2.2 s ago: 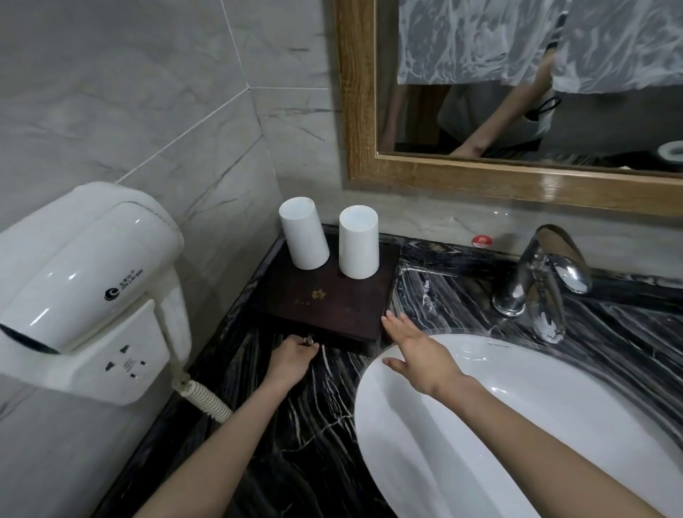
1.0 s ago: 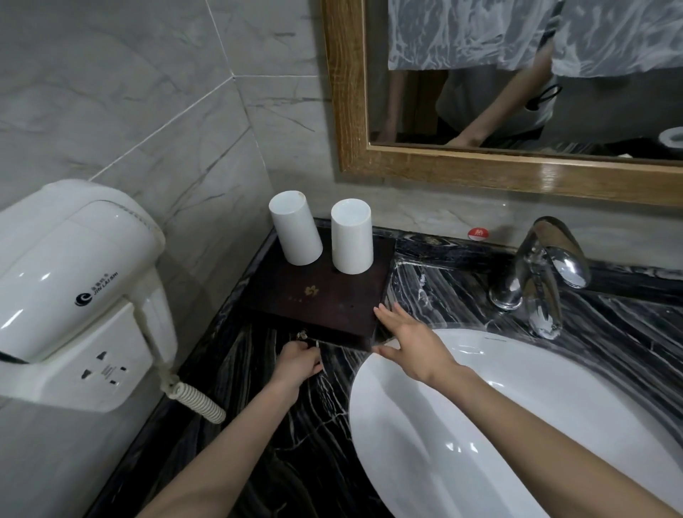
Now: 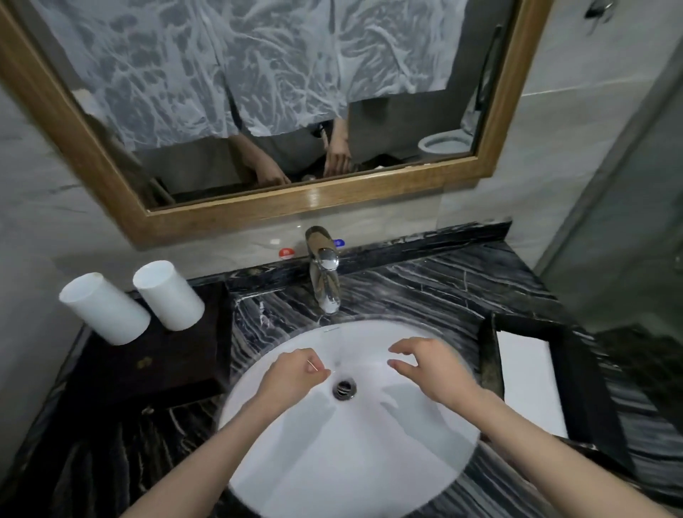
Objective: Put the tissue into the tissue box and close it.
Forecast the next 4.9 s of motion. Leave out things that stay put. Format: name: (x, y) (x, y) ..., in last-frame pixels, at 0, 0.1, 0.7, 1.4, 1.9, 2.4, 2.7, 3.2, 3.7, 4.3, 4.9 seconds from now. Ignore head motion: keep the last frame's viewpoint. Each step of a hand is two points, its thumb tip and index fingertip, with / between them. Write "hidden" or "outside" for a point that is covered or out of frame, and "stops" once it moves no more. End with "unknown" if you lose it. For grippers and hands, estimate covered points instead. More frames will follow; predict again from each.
black and gold tissue box: (539, 387) (539, 387) (539, 387) (519, 390) (523, 389) (535, 388) (529, 385) (518, 377) (519, 381) (518, 384) (503, 378)
left hand: (331, 371)/(323, 375) (350, 368)/(341, 373) (467, 359)/(455, 367) (510, 375)/(504, 379) (514, 372)/(505, 366) (511, 370)/(505, 367) (506, 370)/(509, 372) (491, 362)/(507, 373) (493, 360)/(502, 367) (541, 370)/(513, 354) (545, 358)/(491, 343)
right hand: (389, 358)/(388, 347) (415, 354)/(413, 343) (589, 373)/(597, 360) (607, 409)/(616, 432) (673, 413)/(653, 420) outside/(676, 380) (607, 348)/(598, 324) (498, 364)/(527, 329) (501, 369)/(533, 335) (581, 406)/(566, 409) (557, 382)/(546, 387)

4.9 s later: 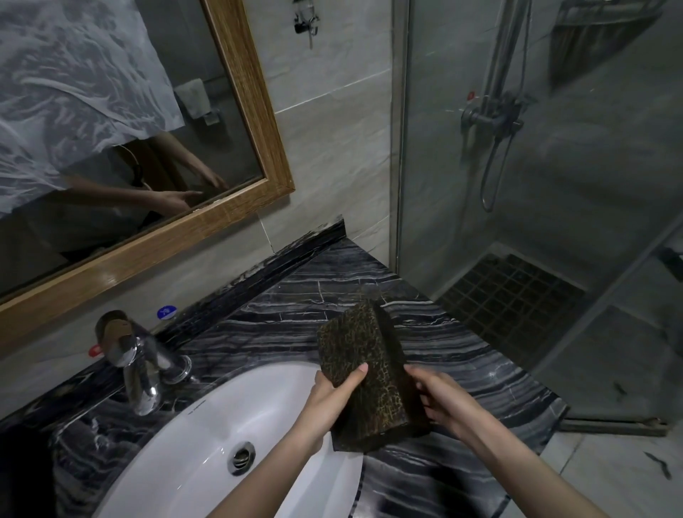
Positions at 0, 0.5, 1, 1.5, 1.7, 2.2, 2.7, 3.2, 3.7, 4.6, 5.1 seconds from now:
black and gold tissue box: (372, 376) (357, 378) (359, 354) (362, 340) (369, 347) (379, 367) (379, 371) (374, 367) (329, 318) (294, 284) (291, 280)
left hand: (370, 361)/(340, 355) (371, 369)/(323, 352) (350, 354)/(342, 335) (286, 327)/(329, 328) (304, 332)/(327, 340) (350, 375)/(343, 373) (348, 375)/(342, 378) (340, 372)/(338, 374) (298, 327)/(299, 332) (266, 283)/(258, 306) (264, 281)/(261, 299)
right hand: (402, 366)/(398, 374) (384, 370)/(363, 384) (370, 338)/(376, 327) (364, 362)/(362, 316) (371, 378)/(362, 333) (386, 396)/(367, 363) (396, 368)/(390, 333) (421, 357)/(429, 348) (361, 295)/(367, 290) (319, 266)/(326, 262) (314, 257)/(323, 255)

